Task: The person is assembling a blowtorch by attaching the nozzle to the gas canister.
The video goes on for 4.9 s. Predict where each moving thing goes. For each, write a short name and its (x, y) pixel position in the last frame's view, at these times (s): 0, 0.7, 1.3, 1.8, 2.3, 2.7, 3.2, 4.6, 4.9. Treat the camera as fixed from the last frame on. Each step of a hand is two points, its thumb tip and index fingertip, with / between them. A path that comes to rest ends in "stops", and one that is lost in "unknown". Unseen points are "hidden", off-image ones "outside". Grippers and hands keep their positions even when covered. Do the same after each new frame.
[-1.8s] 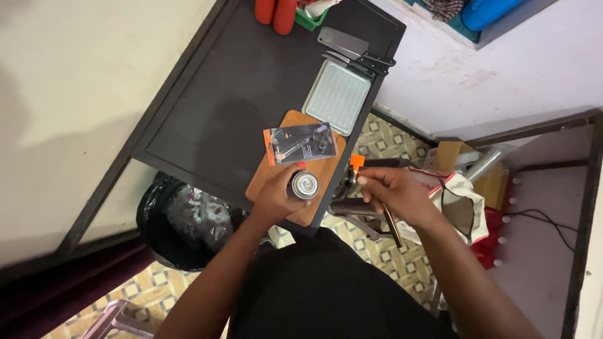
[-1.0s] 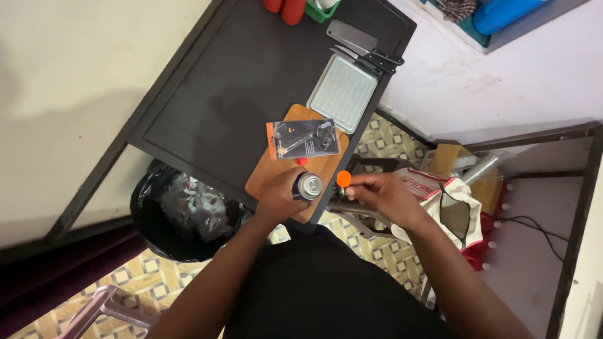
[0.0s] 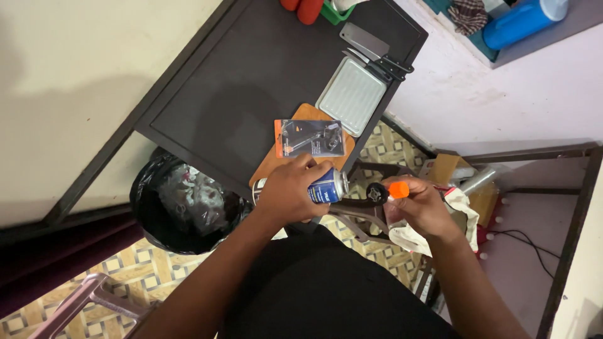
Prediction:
blue gas canister: (303, 188) (305, 189) (307, 190) (306, 189) (305, 186) (302, 178) (304, 172) (305, 183) (306, 180)
brass torch nozzle with orange knob: (391, 192) (381, 186) (371, 182) (368, 179) (366, 176) (364, 170) (365, 170) (343, 166) (344, 163)
left hand: (326, 207)/(329, 165) (328, 210)/(334, 166) (328, 210)/(336, 166) (330, 206)/(336, 163) (330, 206)/(338, 159) (328, 200)/(337, 154) (328, 194)/(341, 153) (327, 198)/(321, 161) (327, 195)/(324, 157)
right hand: (394, 198)/(387, 186) (382, 191)/(378, 188) (372, 186)/(369, 184) (368, 184)/(365, 175) (366, 181)/(363, 174) (367, 177)/(365, 176) (368, 176)/(366, 173) (341, 170)/(347, 168) (339, 165)/(348, 160)

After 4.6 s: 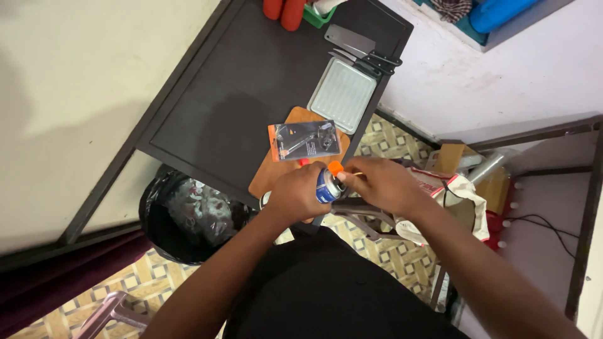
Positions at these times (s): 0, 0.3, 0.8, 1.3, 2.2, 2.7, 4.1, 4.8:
blue gas canister: (307, 191) (308, 189) (315, 192) (323, 183) (322, 182) (322, 174) stops
brass torch nozzle with orange knob: (344, 174) (345, 171) (344, 128) (300, 98) (289, 102) (280, 100) (264, 97) (267, 101)
left hand: (329, 206)/(323, 170) (329, 203)/(325, 165) (336, 191)/(329, 160) (294, 141)/(305, 136) (287, 122)/(286, 138) (282, 120)/(279, 138) (267, 113)/(278, 134) (270, 114)/(274, 137)
right hand: (342, 177)/(347, 176) (340, 173)/(349, 168) (384, 147)/(382, 134) (320, 207)/(323, 174) (320, 213)/(328, 163) (323, 205)/(335, 152) stops

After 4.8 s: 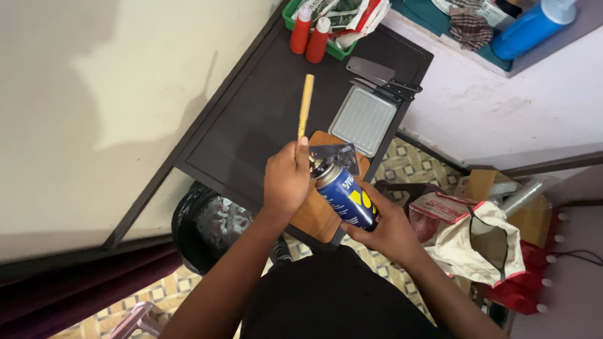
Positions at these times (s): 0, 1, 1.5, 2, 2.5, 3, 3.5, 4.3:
blue gas canister: (347, 198) (361, 216) (366, 220) (368, 221) (358, 219) (335, 209) (373, 250) outside
brass torch nozzle with orange knob: (303, 127) (329, 131) (338, 129) (358, 115) (356, 128) (337, 141) (360, 158) (514, 333)
left hand: (305, 138)/(306, 160) (332, 142)/(322, 160) (338, 141)/(329, 157) (354, 133)/(338, 149) (340, 177)/(349, 164) (358, 206)/(338, 172) (369, 216)/(372, 205) outside
right hand: (342, 231)/(357, 179) (363, 235)/(353, 208) (365, 234)/(358, 210) (379, 233)/(350, 212) (376, 223)/(338, 212) (328, 229)/(335, 196) (392, 251)/(353, 245) outside

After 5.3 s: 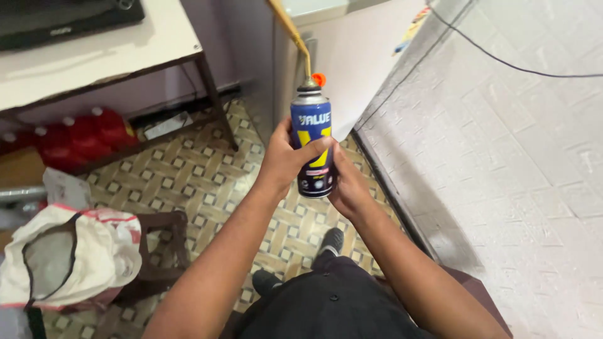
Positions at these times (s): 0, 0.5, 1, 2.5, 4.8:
blue gas canister: (313, 146) (314, 150) (379, 138) (215, 246) hidden
brass torch nozzle with orange knob: (301, 45) (295, 89) (370, 41) (132, 199) hidden
left hand: (322, 136)/(312, 118) (336, 159)/(318, 117) (389, 123)/(391, 118) (120, 283)/(139, 276) unknown
right hand: (340, 144)/(318, 136) (384, 134)/(388, 120) outside (205, 258)/(182, 235) unknown

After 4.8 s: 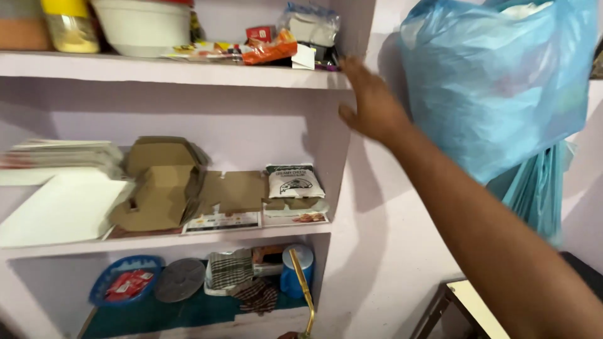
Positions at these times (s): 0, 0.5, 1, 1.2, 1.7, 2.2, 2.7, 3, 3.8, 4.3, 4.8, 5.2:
brass torch nozzle with orange knob: hidden (325, 297) outside outside outside outside (468, 324) outside outside outside outside outside
purple lighter: (327, 66) (374, 139) (424, 216) (445, 248) outside outside outside hidden hidden outside outside hidden

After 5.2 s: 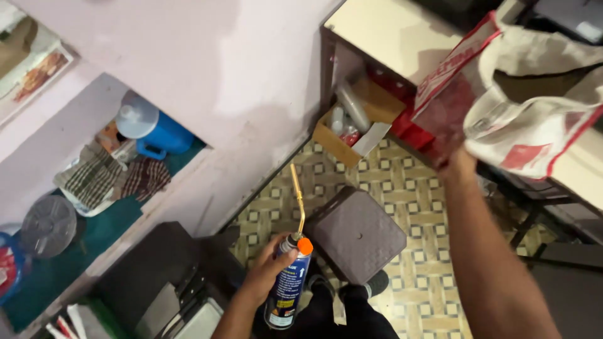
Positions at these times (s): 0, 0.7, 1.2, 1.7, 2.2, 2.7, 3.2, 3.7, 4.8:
blue gas canister: (287, 284) (298, 279) (297, 271) (327, 273) (360, 321) outside (358, 338) (352, 334) outside
brass torch nozzle with orange knob: (301, 203) (308, 204) (295, 195) (343, 192) (401, 247) (379, 260) (377, 258) (375, 251) (359, 258)
purple lighter: hidden hidden (348, 232) (394, 240) (434, 288) (394, 321) (394, 317) hidden (425, 264)
white and red tote bag: (514, 99) (510, 118) (506, 138) stops
left hand: (291, 251)/(296, 237) (303, 254)/(306, 235) (279, 227)/(313, 235) (329, 236)/(340, 222) (373, 283)/(374, 263) (341, 290)/(362, 289) (337, 276)/(349, 273) (336, 274)/(344, 273) (327, 282)/(331, 286)

